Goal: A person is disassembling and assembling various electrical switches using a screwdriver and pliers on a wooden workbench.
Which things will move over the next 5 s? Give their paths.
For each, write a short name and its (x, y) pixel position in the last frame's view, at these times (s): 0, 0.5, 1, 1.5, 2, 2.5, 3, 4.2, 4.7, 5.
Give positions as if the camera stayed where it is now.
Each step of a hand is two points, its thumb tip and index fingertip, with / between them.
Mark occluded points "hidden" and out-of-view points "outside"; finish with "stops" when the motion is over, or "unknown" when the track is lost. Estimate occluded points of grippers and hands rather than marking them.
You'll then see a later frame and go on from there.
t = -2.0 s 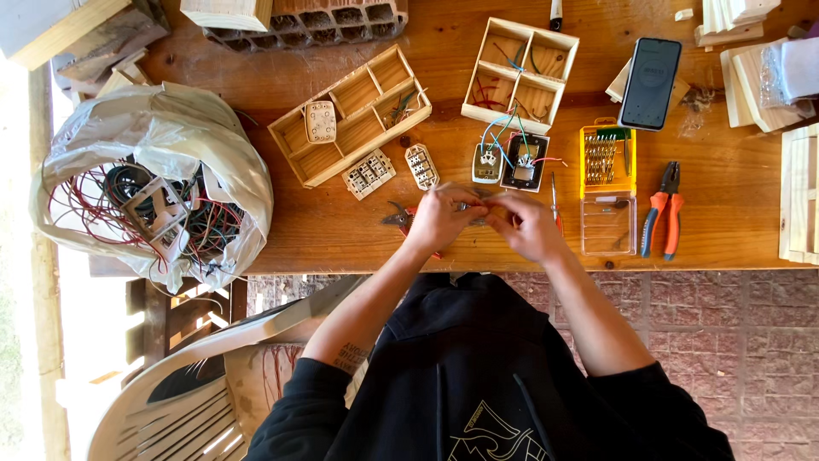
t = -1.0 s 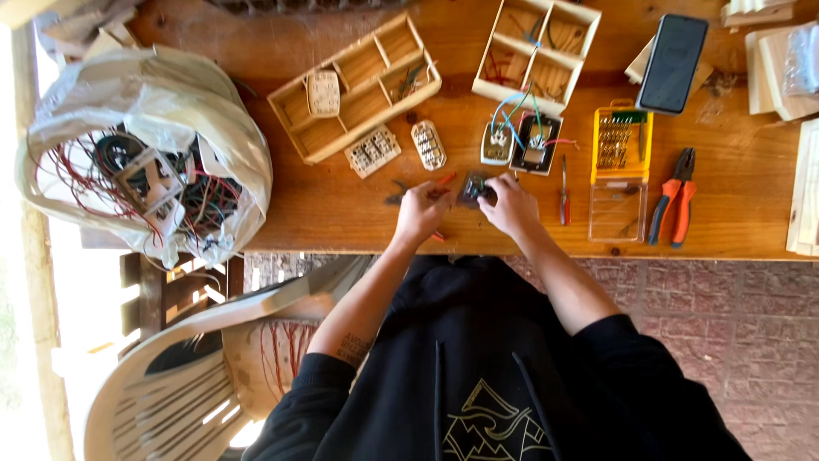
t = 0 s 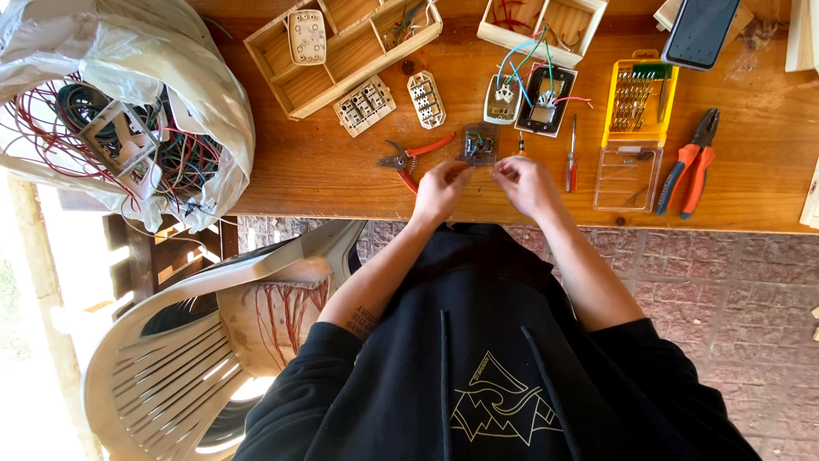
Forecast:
translucent dark socket with wires: (479, 145) (468, 151) (454, 148) (492, 156) (501, 156) (500, 150) (482, 131) (484, 152) (498, 164) (500, 168)
red and yellow screwdriver: (521, 149) (521, 149) (534, 153) (547, 157) (594, 184) (575, 178) (551, 141) (536, 155) hidden hidden
short red wire: (484, 165) (499, 155) hidden hidden hidden hidden hidden hidden (566, 163) (548, 163)
left hand: (475, 176)/(471, 165) (471, 148)/(465, 149) (433, 147)/(440, 124) (471, 176)/(478, 113) (482, 177)/(500, 117) (492, 181)/(501, 134) (477, 149)/(481, 111) (482, 168)/(488, 130) (493, 183)/(501, 141) (496, 188)/(504, 144)
right hand: (489, 183)/(494, 178) (485, 161)/(491, 164) (496, 155)/(509, 151) (544, 172)/(556, 162) (604, 188)/(608, 172) (582, 187)/(586, 172) (546, 147)/(557, 136) (566, 102)/(545, 83) (555, 159)/(552, 157) (540, 164)/(541, 162)

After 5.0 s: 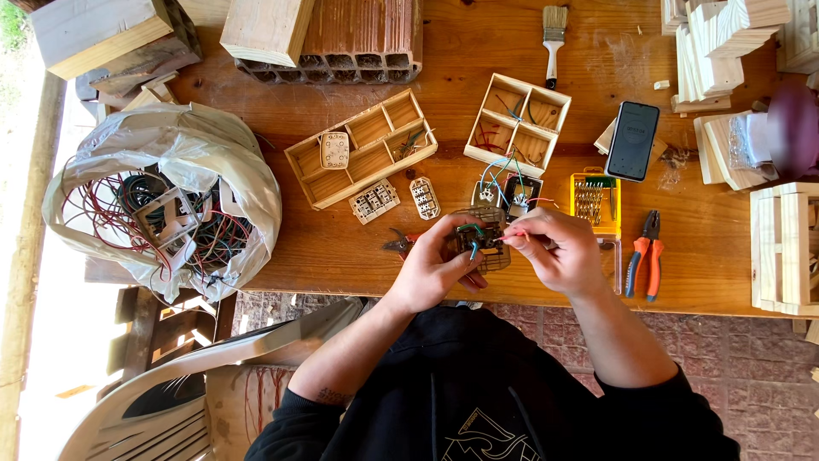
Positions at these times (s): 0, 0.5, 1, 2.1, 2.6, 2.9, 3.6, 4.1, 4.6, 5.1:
translucent dark socket with wires: (480, 239) (479, 242) (478, 238) (474, 229) (476, 231) (473, 231) (479, 230) (469, 234) (469, 239) (459, 238)
red and yellow screwdriver: hidden hidden hidden (534, 230) (535, 249) (529, 247) (533, 245) (530, 247) (528, 248) (521, 245)
short red wire: (513, 236) (501, 231) (501, 218) (487, 220) (490, 226) (487, 226) (495, 226) (483, 229) (483, 235) (474, 230)
left hand: (479, 257)/(484, 226) (480, 261)/(486, 230) (480, 255)/(483, 225) (473, 244)/(473, 219) (472, 248)/(477, 222) (471, 246)/(475, 221) (481, 250)/(484, 225) (470, 251)/(471, 227) (468, 256)/(472, 230) (461, 255)/(464, 228)
right hand: (508, 236)/(509, 235) (496, 241)/(496, 239) (486, 231)/(495, 232) (532, 240)/(536, 229) (545, 259)/(553, 245) (540, 258)/(543, 241) (543, 251)/(543, 242) (529, 255)/(532, 235) (544, 250)/(545, 237) (542, 248)/(544, 237)

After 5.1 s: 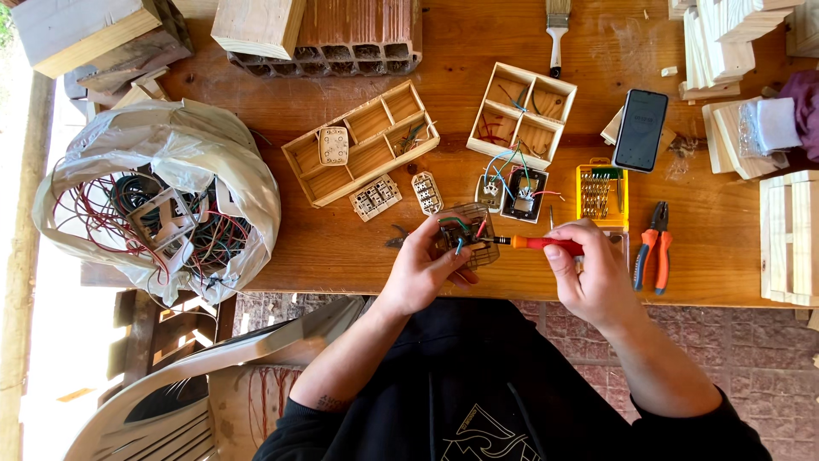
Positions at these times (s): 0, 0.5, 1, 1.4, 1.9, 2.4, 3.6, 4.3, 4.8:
translucent dark socket with wires: (466, 236) (450, 232) (456, 244) (453, 248) (468, 253) (474, 257) (526, 257) (512, 253) (470, 245)
red and yellow screwdriver: (531, 242) (511, 236) (518, 259) (513, 262) (528, 270) (534, 272) (573, 282) (559, 281) (522, 278)
short red wire: (481, 228) (463, 221) (473, 239) (469, 239) (486, 242) (493, 244) (540, 254) (525, 249) (490, 244)
left hand: (467, 253)/(471, 225) (450, 248)/(452, 223) (457, 259)/(460, 233) (453, 262)/(457, 238) (470, 267)/(472, 238) (476, 269)/(481, 240) (527, 271)/(533, 246) (508, 269)/(513, 246) (470, 257)/(478, 233)
right hand: (553, 245)/(554, 234) (519, 243)/(523, 229) (521, 270)/(534, 248) (517, 271)/(522, 257) (530, 279)/(536, 267) (540, 280)/(543, 273) (580, 269)/(582, 304) (555, 285)/(552, 291) (518, 268)/(513, 286)

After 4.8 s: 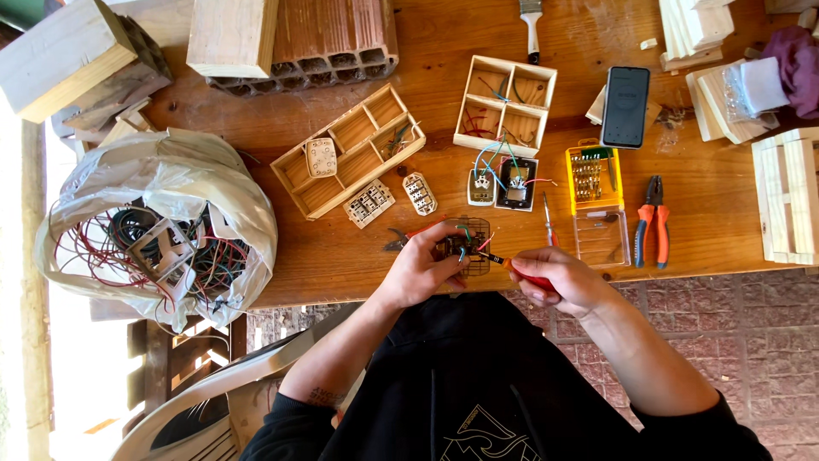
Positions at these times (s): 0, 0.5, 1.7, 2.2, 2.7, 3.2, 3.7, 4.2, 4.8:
translucent dark socket with wires: (465, 246) (426, 193) (456, 167) stops
red and yellow screwdriver: (521, 271) (503, 236) (503, 238) (496, 234) (488, 232) (475, 229) (496, 231) (503, 242) (570, 215)
short red wire: (485, 242) (445, 174) (465, 164) (465, 164) (465, 164) (465, 164) hidden hidden hidden
beige oval switch block: (420, 193) hidden (418, 186) (423, 193) (434, 239) (435, 242) (445, 233) (480, 246) (491, 207)
left hand: (466, 258)/(472, 232) (435, 199)/(420, 173) (416, 202)/(407, 177) (415, 212)/(411, 190) (425, 250)/(432, 218) (426, 237)/(440, 213) (428, 219)/(451, 205) (459, 230)/(484, 215) (477, 194)/(493, 181)
right hand: (516, 262)/(513, 281) (499, 230)/(498, 245) (496, 242)/(503, 237) (492, 242)/(502, 232) (450, 235)/(449, 226) (448, 246)/(447, 243) (490, 226)/(495, 231) (506, 243)/(514, 236) (564, 221)/(567, 209)

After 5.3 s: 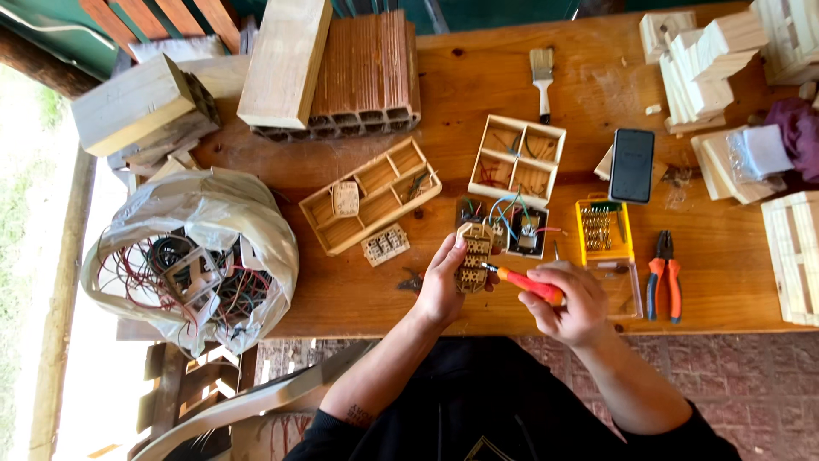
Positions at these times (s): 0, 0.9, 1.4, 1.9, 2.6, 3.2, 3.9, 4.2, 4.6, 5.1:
red and yellow screwdriver: (522, 282) (500, 276) (506, 269) (522, 257) (513, 262) (509, 260) (525, 278) (525, 281) (519, 284) (509, 292)
beige oval switch block: (473, 257) (480, 265) (488, 263) stops
left hand: (461, 240)/(479, 233) (465, 249)/(484, 243) (473, 247)/(492, 243) stops
right hand: (521, 295)/(529, 277) (499, 291)/(521, 275) (515, 290)/(516, 266) (537, 264)/(550, 252) (533, 267)/(546, 257) (534, 269)/(523, 256) (550, 285)/(553, 272) (545, 287)/(549, 271) (538, 291)/(541, 276) (530, 294)/(520, 291)

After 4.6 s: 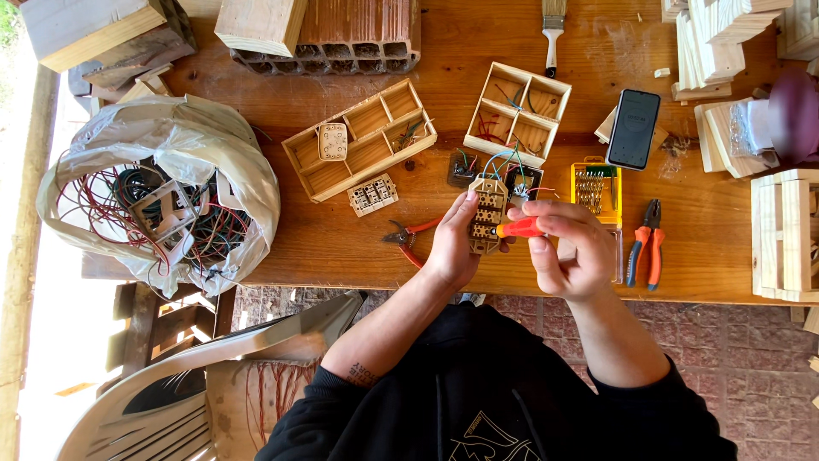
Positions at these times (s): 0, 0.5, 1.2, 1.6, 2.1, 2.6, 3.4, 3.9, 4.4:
red and yellow screwdriver: (517, 228) (506, 235) (510, 231) (535, 231) (491, 238) stops
beige oval switch block: (486, 215) (483, 218) (482, 219) (458, 219) (450, 234) (450, 244) hidden hidden hidden
short brown wire: hidden hidden hidden hidden hidden (522, 148) (515, 178) (522, 215) (513, 227)
left hand: (472, 195)/(493, 194) (471, 197)/(489, 196) (469, 199)/(487, 198) (451, 200)/(465, 200) (440, 219)/(446, 218) (444, 232)/(446, 230) (493, 186)/(498, 164) (512, 220)/(511, 223) (507, 231)/(503, 239)
right hand: (534, 239)/(539, 222) (526, 240)/(516, 237) (527, 236)/(522, 229) (551, 239)/(557, 228) (496, 247)/(500, 243) (534, 149)/(532, 154) (537, 172)/(537, 166) (538, 213)/(537, 211) (529, 232)/(528, 224)

